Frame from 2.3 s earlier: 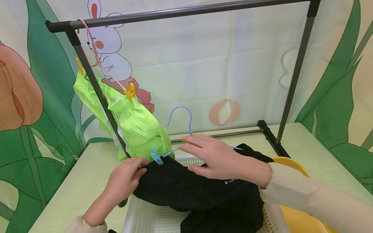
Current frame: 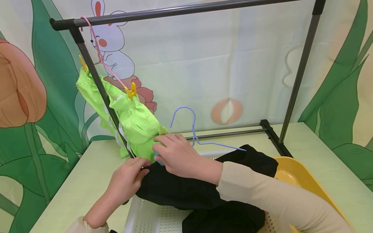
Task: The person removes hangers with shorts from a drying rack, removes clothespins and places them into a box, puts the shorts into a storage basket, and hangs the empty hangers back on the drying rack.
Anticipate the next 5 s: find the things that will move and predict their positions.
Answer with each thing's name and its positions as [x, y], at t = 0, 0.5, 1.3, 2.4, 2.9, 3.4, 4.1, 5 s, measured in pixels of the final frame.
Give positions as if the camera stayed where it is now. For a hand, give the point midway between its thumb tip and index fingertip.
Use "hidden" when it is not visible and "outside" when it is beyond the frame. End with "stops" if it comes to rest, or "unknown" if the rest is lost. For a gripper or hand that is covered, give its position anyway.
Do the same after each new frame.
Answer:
blue clothespin: [157, 156] [158, 160] [161, 162] [169, 141] [178, 143] [192, 143] [206, 144] [226, 139]
right hand: [155, 150] [156, 153] [155, 153] [165, 134] [173, 134] [183, 133] [195, 133] [213, 128]

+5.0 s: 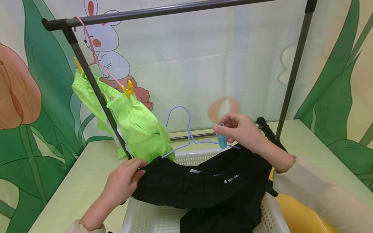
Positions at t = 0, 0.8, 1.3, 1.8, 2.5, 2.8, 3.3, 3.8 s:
blue clothespin: [221, 137] [242, 139] [253, 139] [264, 141] [271, 152] [275, 160] [277, 170] [277, 178]
right hand: [209, 127] [227, 128] [237, 127] [247, 130] [252, 141] [253, 148] [257, 155] [256, 162]

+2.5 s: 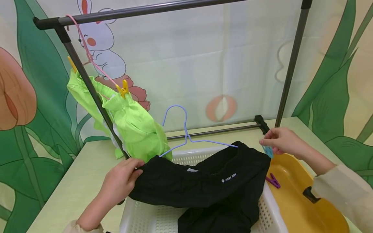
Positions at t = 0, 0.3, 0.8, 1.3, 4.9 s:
blue clothespin: [268, 150] [272, 159] [274, 168] [275, 176] [274, 196]
right hand: [250, 139] [251, 146] [255, 153] [253, 161] [252, 171]

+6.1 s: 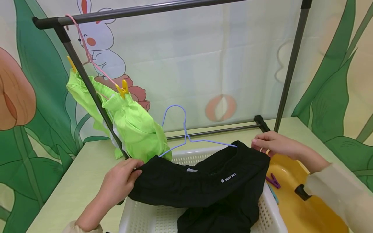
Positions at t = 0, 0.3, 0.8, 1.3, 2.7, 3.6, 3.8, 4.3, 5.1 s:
black shorts: [203, 188] [203, 188] [203, 189] [204, 189] [205, 193] [203, 190] [203, 190] [201, 188] [194, 188]
blue wire hanger: [188, 143] [188, 143] [188, 143] [188, 144] [189, 145] [186, 140] [185, 139] [180, 141] [174, 142]
left hand: [144, 164] [144, 164] [144, 163] [144, 163] [149, 159] [153, 149] [154, 146] [160, 141] [154, 140]
right hand: [241, 142] [240, 140] [233, 141] [230, 145] [234, 149] [230, 146] [230, 146] [225, 147] [235, 156]

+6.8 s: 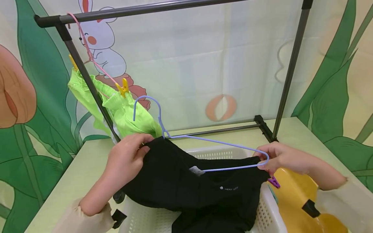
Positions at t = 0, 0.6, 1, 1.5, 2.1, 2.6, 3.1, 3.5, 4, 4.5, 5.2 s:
black shorts: [194, 184] [193, 187] [190, 189] [190, 191] [190, 192] [190, 192] [191, 192] [191, 194] [191, 196] [190, 198] [190, 200]
blue wire hanger: [169, 139] [174, 142] [178, 144] [182, 148] [186, 150] [191, 151] [196, 150] [206, 147] [220, 143] [231, 138] [240, 134]
left hand: [150, 141] [155, 142] [158, 144] [162, 147] [166, 149] [169, 149] [171, 149] [170, 152] [167, 157] [163, 162] [153, 169]
right hand: [248, 160] [235, 166] [230, 168] [229, 160] [235, 152] [238, 158] [242, 154] [252, 146] [266, 142] [276, 139] [286, 137]

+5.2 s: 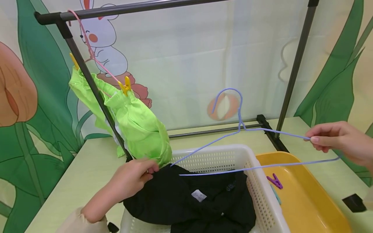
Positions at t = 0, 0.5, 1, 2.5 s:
blue wire hanger: [243, 134] [249, 117] [257, 86] [284, 49]
left hand: [155, 168] [152, 173] [150, 178] [153, 184]
right hand: [290, 137] [293, 130] [295, 113] [313, 88]

